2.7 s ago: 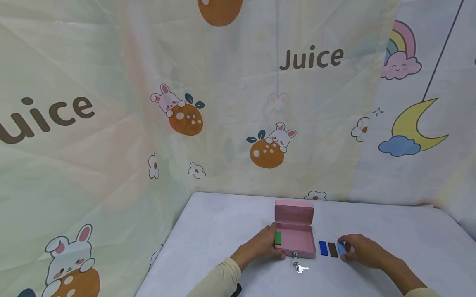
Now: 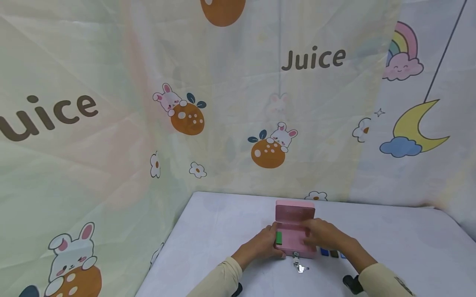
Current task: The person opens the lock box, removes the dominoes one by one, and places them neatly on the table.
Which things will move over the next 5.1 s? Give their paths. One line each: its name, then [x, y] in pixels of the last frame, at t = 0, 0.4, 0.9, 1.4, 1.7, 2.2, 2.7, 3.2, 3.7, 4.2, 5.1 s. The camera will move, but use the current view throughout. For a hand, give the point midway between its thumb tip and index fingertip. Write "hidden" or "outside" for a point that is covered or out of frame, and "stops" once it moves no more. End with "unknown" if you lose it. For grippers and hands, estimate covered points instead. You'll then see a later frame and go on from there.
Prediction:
right hand: [302, 238] [293, 237] [285, 238] [281, 240] stops

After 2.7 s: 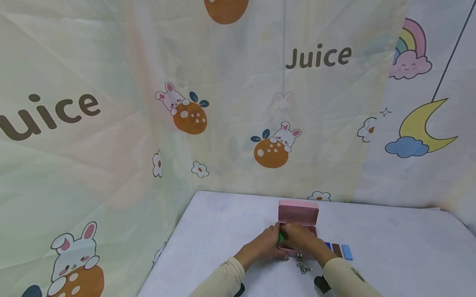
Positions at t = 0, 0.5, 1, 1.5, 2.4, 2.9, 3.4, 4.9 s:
green domino: [282, 237] [282, 237] [282, 237] [283, 238] [283, 237] [283, 236] [287, 235] [305, 234]
right hand: [281, 241] [282, 241] [282, 241] [282, 242] [283, 242] [285, 242] [287, 240] [305, 238]

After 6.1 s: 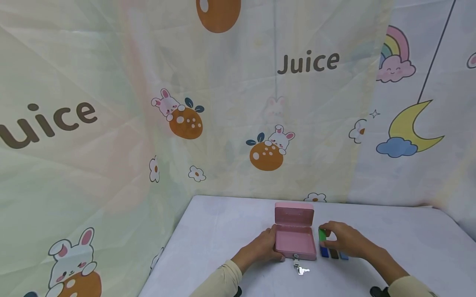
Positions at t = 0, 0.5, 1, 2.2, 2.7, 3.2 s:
green domino: [322, 236] [331, 238] [340, 240] [351, 249] stops
right hand: [323, 241] [332, 243] [341, 245] [352, 255] stops

